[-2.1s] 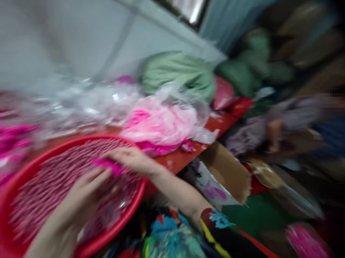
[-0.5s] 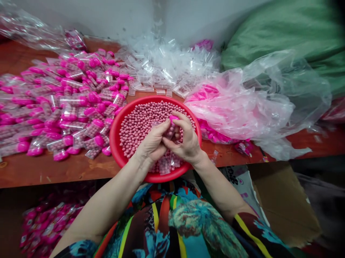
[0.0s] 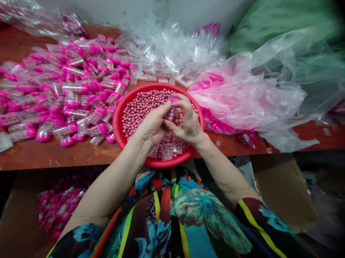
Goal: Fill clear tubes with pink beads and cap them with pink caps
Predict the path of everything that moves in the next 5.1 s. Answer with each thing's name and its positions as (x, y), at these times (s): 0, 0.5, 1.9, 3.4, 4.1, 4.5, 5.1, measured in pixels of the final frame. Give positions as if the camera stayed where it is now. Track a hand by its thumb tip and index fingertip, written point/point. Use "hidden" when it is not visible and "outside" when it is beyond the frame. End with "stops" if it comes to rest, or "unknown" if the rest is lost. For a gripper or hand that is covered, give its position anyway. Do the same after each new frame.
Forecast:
clear tube of pink beads: hidden (158, 118) (166, 111) (192, 124) (200, 126) (180, 126) (177, 125)
pink cap: hidden hidden hidden (220, 128) (214, 118) (185, 116) (181, 115)
left hand: (175, 100)/(176, 105) (133, 96)/(134, 100) (175, 118)/(168, 109) (196, 117)/(194, 118) (204, 127)/(196, 121) (187, 123)/(181, 118) (182, 120)/(180, 117)
right hand: (163, 122)/(167, 101) (165, 127)/(164, 119) (174, 107)/(168, 107) (219, 127)/(218, 129) (216, 125)/(212, 117) (191, 123)/(187, 119) (185, 120)/(179, 111)

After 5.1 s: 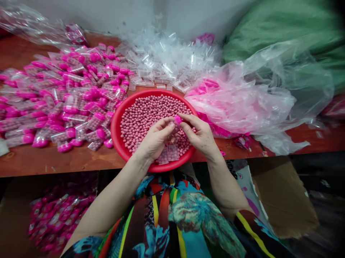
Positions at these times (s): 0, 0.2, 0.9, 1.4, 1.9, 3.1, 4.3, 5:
clear tube of pink beads: (174, 129) (173, 129) (172, 131) (172, 139) (171, 131) hidden hidden hidden
pink cap: (178, 120) (177, 120) (176, 122) (176, 134) (177, 125) hidden hidden hidden
clear tube of pink beads: hidden hidden hidden hidden hidden (157, 129) (158, 120) (163, 115)
pink cap: (222, 153) (222, 153) (222, 153) (222, 153) (222, 153) (222, 153) (222, 153) (201, 119)
left hand: (179, 124)/(177, 121) (178, 124)/(176, 121) (175, 123)/(172, 122) (177, 116)/(172, 134) (172, 112)/(169, 128) unknown
right hand: (181, 124)/(176, 115) (181, 124)/(174, 117) (184, 123)/(175, 108) (178, 105)/(162, 105) (175, 105)/(169, 95) (162, 131)/(160, 126) (228, 146)/(223, 144) (198, 126)/(200, 118)

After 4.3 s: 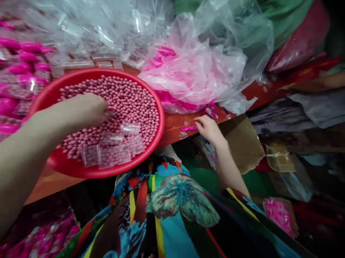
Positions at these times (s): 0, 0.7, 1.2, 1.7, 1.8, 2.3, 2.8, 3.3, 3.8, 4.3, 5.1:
clear tube of pink beads: (108, 113) (101, 106) (110, 117) (105, 105) (102, 107) (115, 107) (109, 114) (107, 117) (104, 117) stops
pink cap: (189, 128) (152, 100) (132, 97) (133, 97) (124, 93) (105, 92) (111, 100) (105, 105) (107, 104) (102, 101) (93, 107)
left hand: (108, 117)/(102, 117) (104, 111)/(106, 104) (113, 118)/(107, 117) (108, 112)/(108, 109) (105, 113)/(105, 108) (112, 109)/(113, 103) (106, 114)/(109, 107) (103, 115)/(106, 112) (101, 117)/(102, 117) (103, 117)/(104, 115) (102, 119)/(103, 119)
right hand: (194, 121)/(191, 119) (152, 109)/(154, 98) (137, 104)/(135, 96) (137, 103)/(133, 91) (133, 95)/(126, 89) (119, 96)/(115, 92) (125, 103)/(116, 103) (120, 106)/(112, 106) (121, 104)/(112, 105) (114, 105)/(108, 101) (109, 108)/(102, 107)

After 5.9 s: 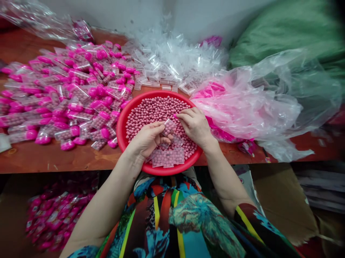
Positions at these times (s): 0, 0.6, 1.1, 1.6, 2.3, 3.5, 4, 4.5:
clear tube of pink beads: (168, 128) (158, 118) (161, 121) (160, 125) (172, 134) (140, 104) hidden hidden
pink cap: (173, 123) (174, 126) (165, 113) (163, 115) (180, 129) (141, 92) hidden hidden
left hand: (168, 126)/(169, 127) (156, 116)/(159, 117) (163, 120)/(161, 116) (162, 119)/(161, 117) (178, 127)/(176, 127) (140, 93)/(136, 99) (171, 137)/(170, 134) (164, 126)/(165, 126)
right hand: (179, 120)/(174, 118) (180, 125)/(170, 126) (172, 115)/(165, 109) (167, 120)/(158, 114) (175, 106)/(156, 105) (145, 127)/(146, 103) (170, 127)/(167, 128) (208, 125)/(201, 121)

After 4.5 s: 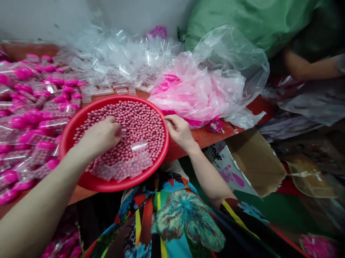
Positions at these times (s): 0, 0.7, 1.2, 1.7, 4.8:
clear tube of pink beads: (122, 133) (114, 132) (112, 141) (115, 149) hidden
pink cap: hidden (172, 110) (114, 127) (116, 139) hidden
clear plastic bag of pink caps: (199, 90) (199, 90) (199, 90) (199, 90) (191, 90)
left hand: (123, 135)/(123, 135) (116, 132)/(121, 128) (112, 136)/(117, 135) (114, 138)/(118, 144) unknown
right hand: (165, 122)/(159, 119) (168, 116)/(166, 111) (116, 127)/(112, 124) (124, 138)/(119, 140) (205, 70)/(204, 73)

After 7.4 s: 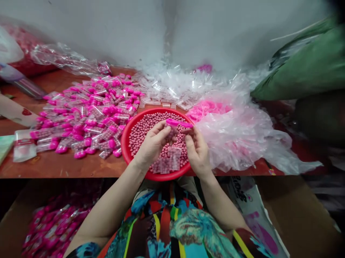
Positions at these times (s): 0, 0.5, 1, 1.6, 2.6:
clear tube of pink beads: (171, 133) (163, 145) (160, 143) (163, 143) hidden
pink cap: (177, 123) (163, 135) (159, 133) (164, 134) hidden
left hand: (173, 128)/(173, 126) (165, 139)/(167, 139) (160, 136)/(161, 137) (163, 136)/(163, 136) (134, 130)/(134, 127)
right hand: (186, 139)/(183, 125) (160, 148)/(160, 131) (155, 147)/(156, 130) (158, 147)/(160, 127) (164, 155)/(161, 149)

